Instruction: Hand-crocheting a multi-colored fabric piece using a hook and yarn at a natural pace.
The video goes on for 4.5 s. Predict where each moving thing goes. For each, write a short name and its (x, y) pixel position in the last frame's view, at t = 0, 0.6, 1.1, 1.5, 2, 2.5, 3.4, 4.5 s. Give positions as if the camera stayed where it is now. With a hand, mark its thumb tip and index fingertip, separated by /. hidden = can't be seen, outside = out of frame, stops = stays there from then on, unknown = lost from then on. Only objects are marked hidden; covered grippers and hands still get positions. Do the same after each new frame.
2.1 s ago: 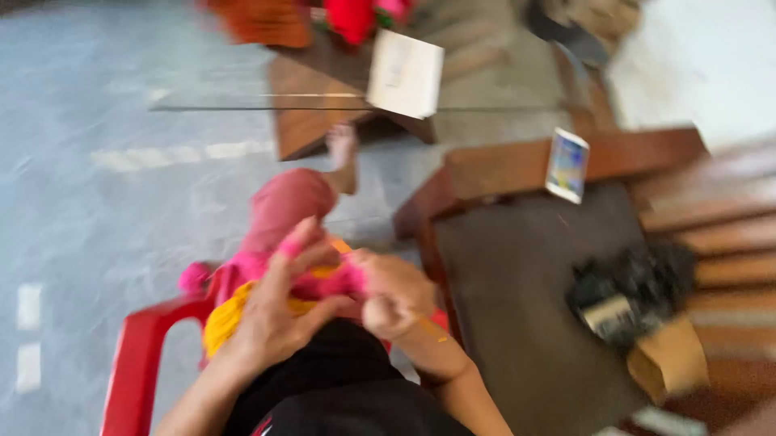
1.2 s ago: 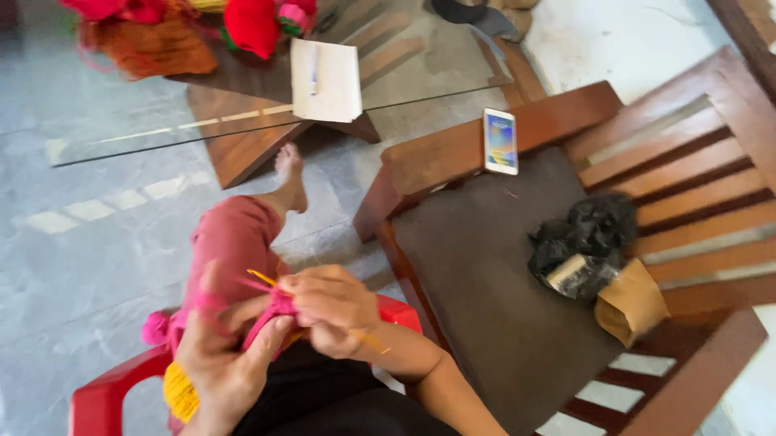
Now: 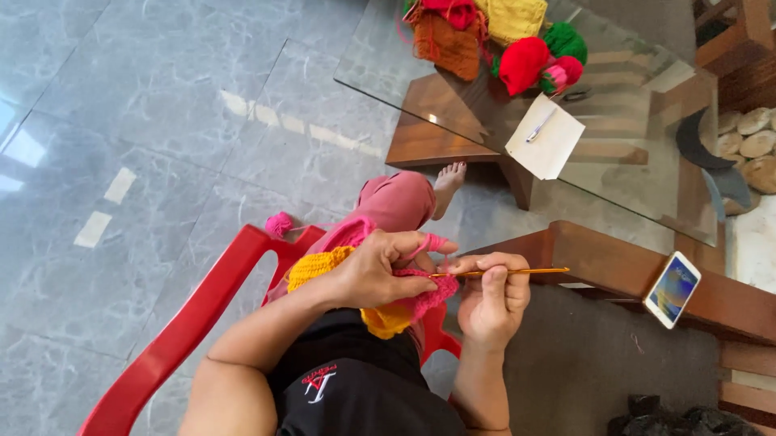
orange crochet hook: (500, 271) (467, 298) (493, 293) (511, 299) (487, 275) (471, 280) (497, 289) (496, 262)
pink and yellow crocheted piece: (370, 281) (357, 272) (378, 278) (378, 276) (379, 277) (364, 275) (380, 280) (393, 287)
left hand: (438, 286)/(458, 246) (438, 253)/(436, 246) (449, 276)/(454, 235) (434, 267)/(440, 249) (450, 268)/(457, 204) (451, 268)/(456, 203) (441, 279)/(457, 223) (414, 237)/(401, 242)
right hand: (505, 269)/(484, 267) (446, 272)/(449, 262) (490, 294)/(477, 277) (513, 296)/(496, 285) (480, 260)/(469, 264) (459, 271)/(457, 269) (488, 285)/(474, 274) (503, 257)/(489, 259)

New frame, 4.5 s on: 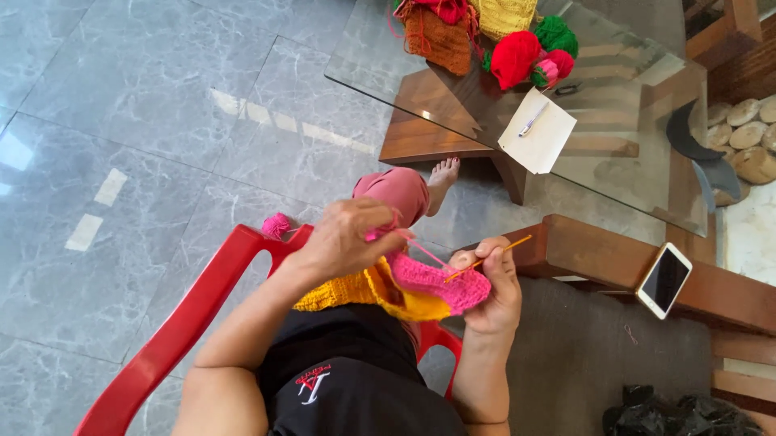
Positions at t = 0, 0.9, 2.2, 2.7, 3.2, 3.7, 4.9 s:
orange crochet hook: (489, 258) (477, 270) (489, 310) (493, 308) (472, 266) (491, 257) (493, 263)
pink and yellow crocheted piece: (388, 286) (366, 274) (370, 278) (366, 278) (354, 266) (390, 273) (377, 277)
left hand: (406, 234)/(394, 240) (444, 262)/(426, 213) (417, 269)/(445, 220) (410, 271)/(438, 239) (445, 253)/(447, 206) (430, 253)/(412, 250) (449, 289)/(433, 174)
right hand: (495, 252)/(482, 255) (470, 269)/(464, 258) (481, 305)/(472, 297) (490, 306)/(486, 303) (458, 259)/(448, 254) (497, 252)/(488, 246) (504, 260)/(486, 258)

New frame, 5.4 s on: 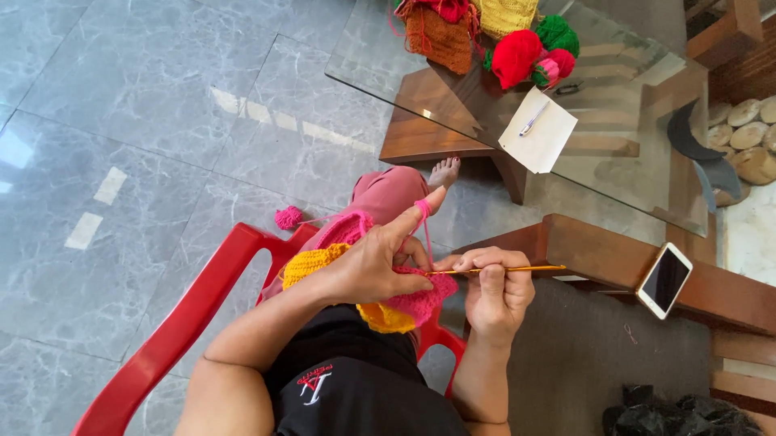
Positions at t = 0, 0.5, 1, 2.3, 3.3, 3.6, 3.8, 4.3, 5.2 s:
orange crochet hook: (495, 270) (467, 296) (457, 283) (459, 270) (481, 266) (491, 270) (501, 268) (472, 283) (489, 312)
pink and yellow crocheted piece: (370, 276) (358, 270) (363, 272) (358, 266) (373, 275) (392, 284) (389, 276) (357, 267) (371, 278)
left hand: (431, 290)/(444, 192) (419, 268)/(443, 201) (450, 266)/(439, 177) (451, 263)/(445, 193) (445, 268)/(441, 236) (411, 228)/(411, 228) (381, 236)/(379, 264) (454, 272)/(428, 192) (414, 261)/(438, 194)
right hand: (498, 267)/(480, 267) (441, 281)/(438, 268) (447, 273)/(445, 271) (449, 259)/(447, 262) (481, 259)/(469, 261) (506, 267)/(489, 266) (519, 267)/(504, 265) (457, 277)/(460, 268) (486, 313)/(479, 301)

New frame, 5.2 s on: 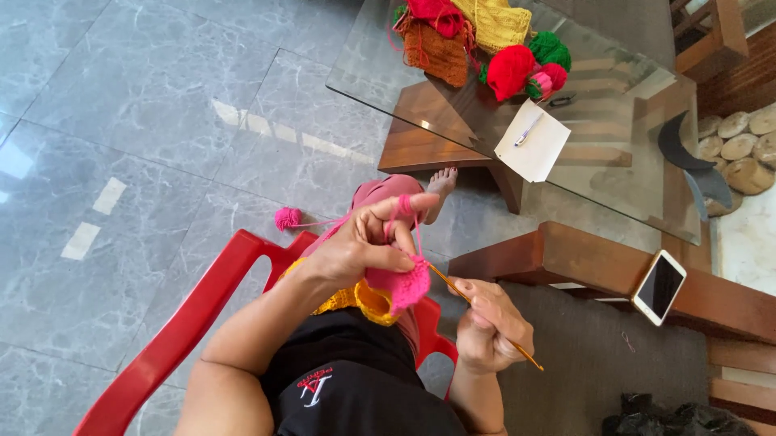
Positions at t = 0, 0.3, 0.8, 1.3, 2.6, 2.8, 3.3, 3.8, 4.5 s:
orange crochet hook: (485, 315) (484, 315) (486, 284) (478, 260) (503, 279) (503, 284) (461, 286) (503, 284) (501, 289)
pink and yellow crocheted piece: (370, 281) (371, 284) (368, 278) (371, 274) (369, 283) (369, 283) (363, 277) (376, 287) (397, 298)
left hand: (412, 265)/(435, 200) (422, 282)/(444, 213) (428, 276)/(440, 214) (452, 276)/(448, 208) (429, 277)/(443, 241) (430, 275)/(441, 258) (447, 269)/(447, 207) (426, 266)/(430, 245) (412, 258)/(405, 278)
right hand: (482, 316)/(476, 305) (479, 312)/(472, 304) (491, 285)/(477, 278) (494, 256)/(479, 256) (517, 279)/(499, 274) (510, 284)/(490, 277) (450, 293)/(451, 279) (514, 285)/(494, 280) (520, 281)/(502, 285)

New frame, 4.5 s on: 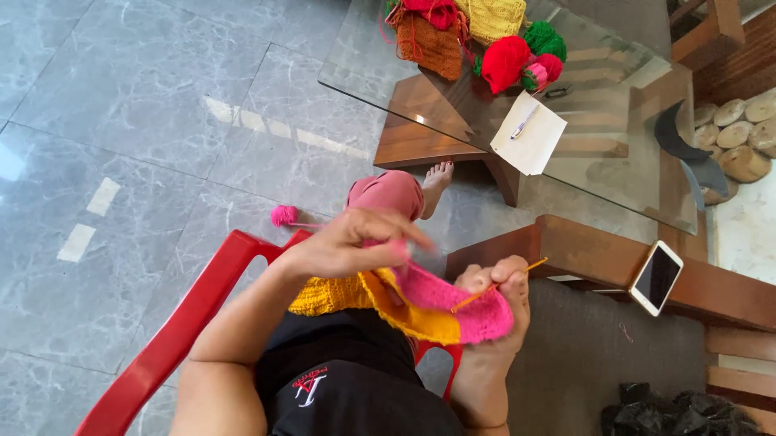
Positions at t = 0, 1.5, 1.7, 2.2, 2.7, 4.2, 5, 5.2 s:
orange crochet hook: (498, 285) (513, 282) (495, 282) (476, 287) (485, 305) (489, 266) (561, 125) (580, 116)
pink and yellow crocheted piece: (394, 296) (376, 281) (371, 278) (367, 279) (362, 276) (362, 274) (251, 207) (216, 225)
left hand: (408, 255)/(402, 275) (440, 273)/(438, 190) (448, 274)/(438, 194) (446, 257)/(431, 177) (422, 251)/(436, 200) (440, 260)/(447, 245) (398, 198)/(418, 152) (413, 163)/(421, 142)
right hand: (518, 275)/(500, 280) (524, 287)/(503, 276) (503, 290)/(487, 276) (467, 290)/(463, 274) (484, 305)/(480, 292) (483, 260)/(470, 255) (355, 280)/(396, 205) (360, 246)/(362, 182)

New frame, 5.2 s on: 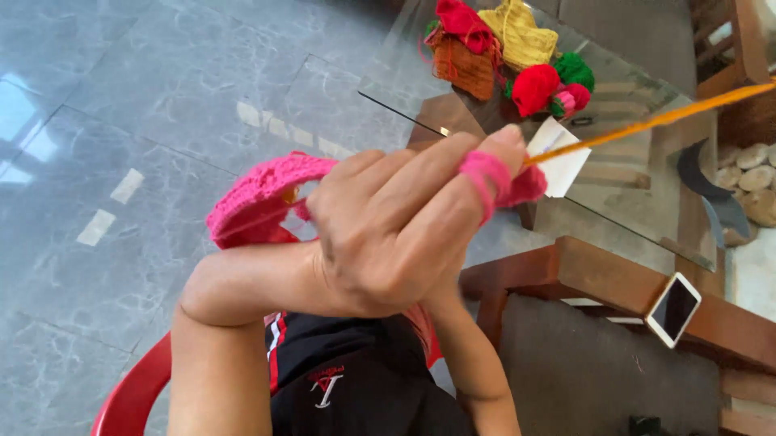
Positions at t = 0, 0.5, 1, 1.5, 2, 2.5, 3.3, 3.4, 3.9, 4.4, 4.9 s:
orange crochet hook: (643, 125) (471, 197) (472, 222) (489, 241) (506, 278) (518, 271) (513, 257) (516, 257) (519, 264) (493, 287) (502, 285)
pink and yellow crocheted piece: (303, 200) (374, 243) (366, 244) (377, 240) (391, 248) (388, 251) (387, 252) (386, 251) (386, 250) (386, 249) (389, 257)
left hand: (497, 154)/(504, 139) (439, 203)/(440, 199) (449, 215)/(454, 202) (456, 233)/(457, 194) (475, 266)/(461, 184) (475, 267)/(460, 190) (459, 259)/(466, 199) (458, 261)/(468, 200) (451, 258)/(469, 204) (456, 249)/(473, 204) (457, 256)/(467, 207)
right hand: (409, 236)/(415, 179) (428, 255)/(444, 243) (448, 215)/(453, 204) (468, 224)/(469, 218) (501, 251)/(501, 249) (510, 258)/(507, 254) (504, 252)/(497, 251) (502, 251)/(493, 250) (494, 254)/(485, 250) (467, 255)/(467, 247) (478, 265)/(478, 256)

